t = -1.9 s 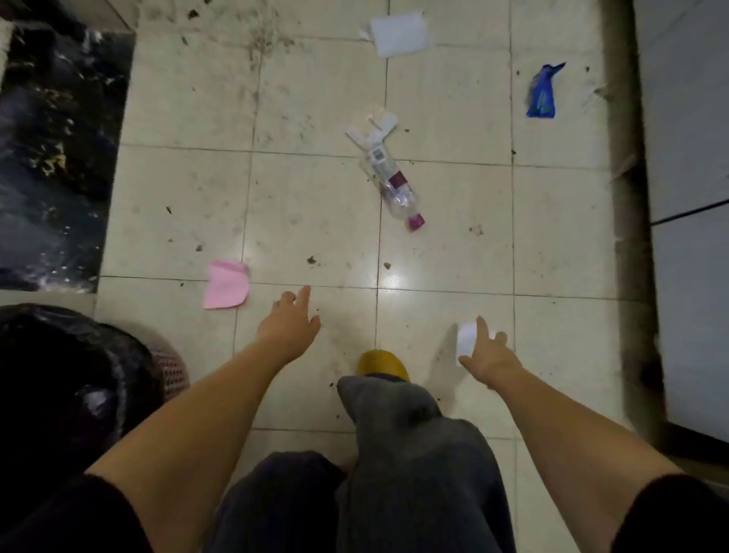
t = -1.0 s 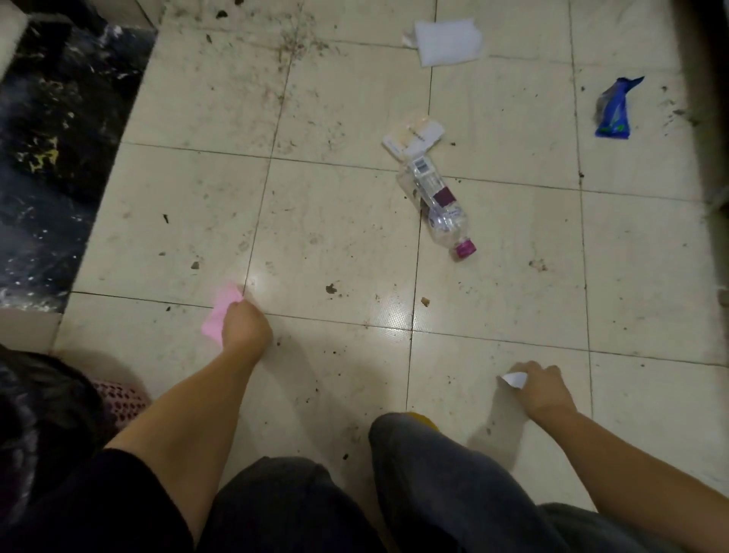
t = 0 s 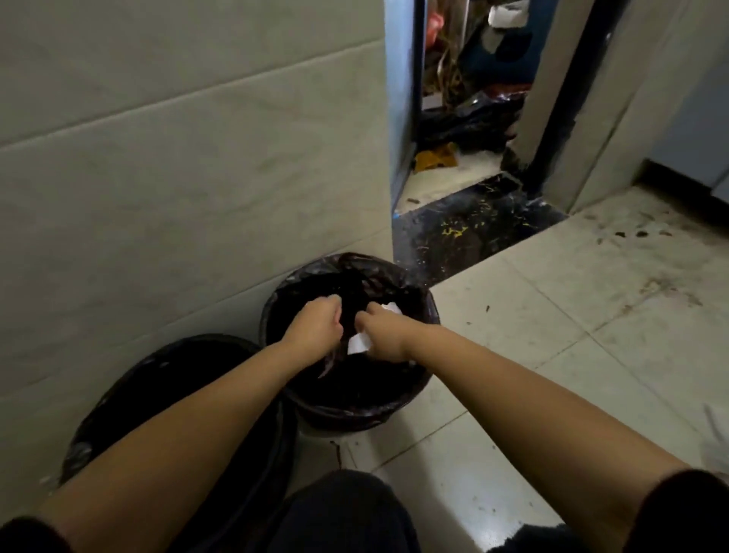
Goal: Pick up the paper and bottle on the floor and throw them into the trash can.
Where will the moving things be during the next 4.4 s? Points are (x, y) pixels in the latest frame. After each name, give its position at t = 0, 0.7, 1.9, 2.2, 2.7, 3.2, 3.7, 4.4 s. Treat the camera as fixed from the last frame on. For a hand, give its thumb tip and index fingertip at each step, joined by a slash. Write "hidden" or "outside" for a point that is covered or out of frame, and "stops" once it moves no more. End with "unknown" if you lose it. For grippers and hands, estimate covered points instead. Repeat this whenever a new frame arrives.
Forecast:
small white paper slip: (367, 336) (377, 350) stops
left hand: (331, 314)/(331, 321) (395, 290)/(389, 290) (701, 528)/outside (700, 521)/outside outside outside outside outside
right hand: (361, 348)/(360, 325) (423, 278)/(416, 255) outside outside outside outside outside outside

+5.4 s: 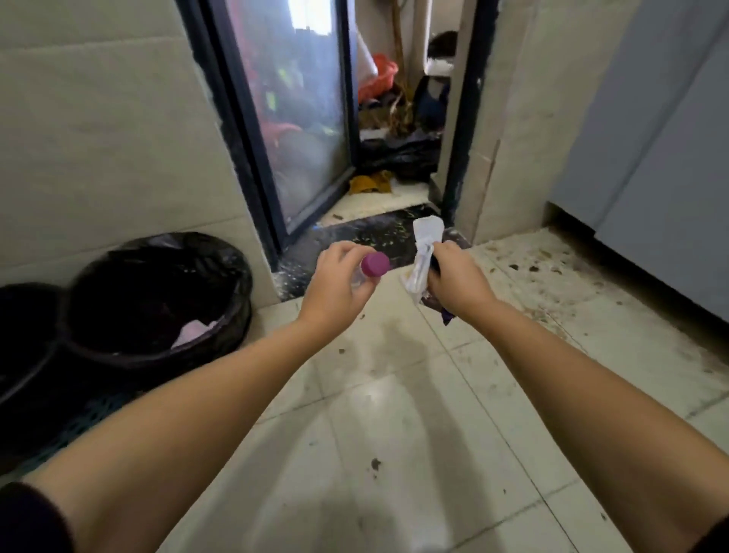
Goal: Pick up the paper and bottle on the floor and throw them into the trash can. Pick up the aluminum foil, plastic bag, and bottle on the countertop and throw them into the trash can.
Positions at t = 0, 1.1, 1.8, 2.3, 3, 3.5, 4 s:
clear bottle with purple cap: (362, 271) (28, 378) (18, 420) stops
white and yellow wrapper: (417, 277) (153, 339) (138, 342) stops
blue wrapper: (443, 310) (191, 339) (188, 345) stops
white rectangular tissue: (427, 234) (191, 320) (223, 329) stops
left hand: (380, 275)/(374, 256) (35, 387)/(36, 376) (18, 310)/(19, 287) (128, 243)/(131, 215) unknown
right hand: (424, 259)/(428, 261) (184, 343)/(194, 332) (146, 277)/(169, 252) (195, 224)/(209, 204) unknown

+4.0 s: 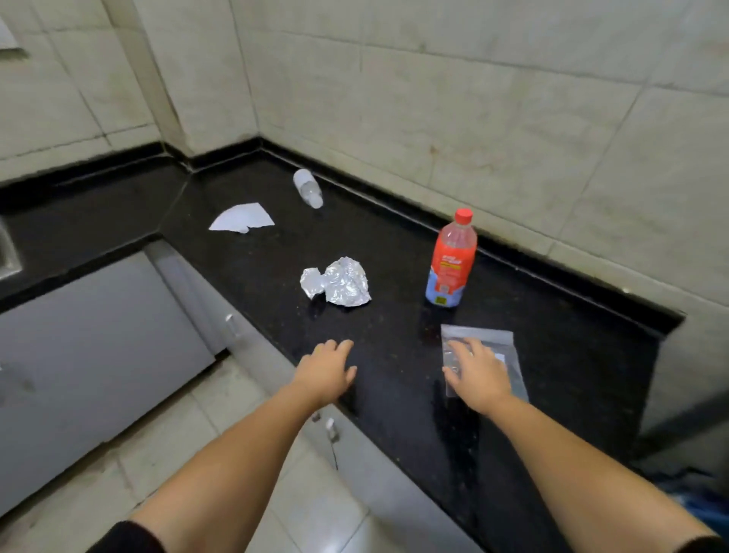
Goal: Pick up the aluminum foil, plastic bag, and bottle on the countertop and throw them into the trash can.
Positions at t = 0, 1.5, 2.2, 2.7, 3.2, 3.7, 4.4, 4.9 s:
crumpled aluminum foil: (339, 282) (356, 303) (369, 233) (278, 250) outside hidden hidden hidden
clear plastic bag: (484, 363) (481, 260) (454, 231) (362, 222) (80, 513) hidden outside outside
bottle with red and blue label: (451, 261) (451, 261) (444, 260) (345, 248) (124, 521) outside outside outside
left hand: (354, 366)/(348, 341) (355, 304)/(357, 295) (367, 236)/(370, 225) (277, 256)/(274, 243) outside unknown
right hand: (444, 366)/(448, 342) (466, 235)/(494, 232) (452, 212)/(464, 215) (355, 204)/(367, 208) (67, 489)/(97, 464) unknown

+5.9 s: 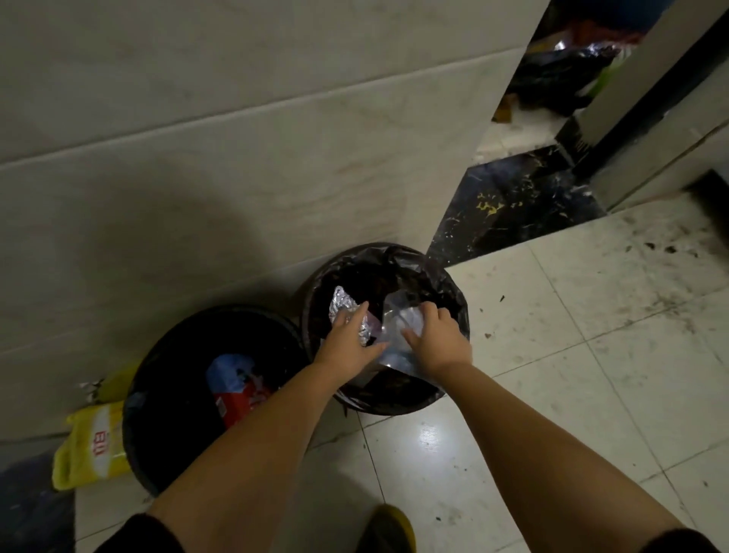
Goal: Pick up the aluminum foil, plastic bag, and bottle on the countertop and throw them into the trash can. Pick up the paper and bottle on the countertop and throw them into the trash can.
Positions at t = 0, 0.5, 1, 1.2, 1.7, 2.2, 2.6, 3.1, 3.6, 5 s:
crumpled aluminum foil: (347, 311) (351, 328) stops
left hand: (384, 342)/(365, 301) (590, 231)/(507, 94) unknown
right hand: (404, 325)/(422, 307) (684, 229)/(684, 177) unknown

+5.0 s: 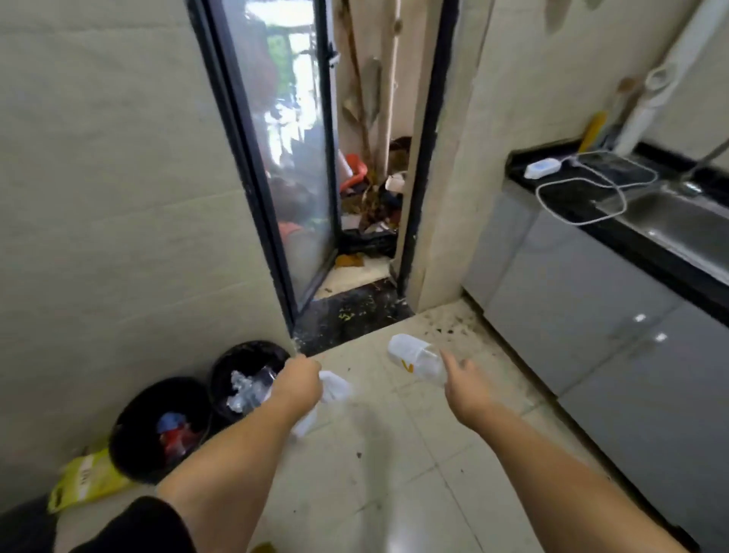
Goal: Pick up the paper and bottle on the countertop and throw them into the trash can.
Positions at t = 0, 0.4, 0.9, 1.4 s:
fan-shaped white paper: (322, 396) (211, 394) (250, 393) (243, 388)
clear bottle with white label: (418, 358) (281, 348) (271, 356) (262, 354)
left hand: (307, 383)/(313, 381) (198, 385)/(200, 386) (245, 387)/(246, 382) (240, 395)/(232, 384)
right hand: (454, 380)/(441, 345) (307, 360)/(299, 333) (287, 371)/(285, 349) (276, 367)/(275, 344)

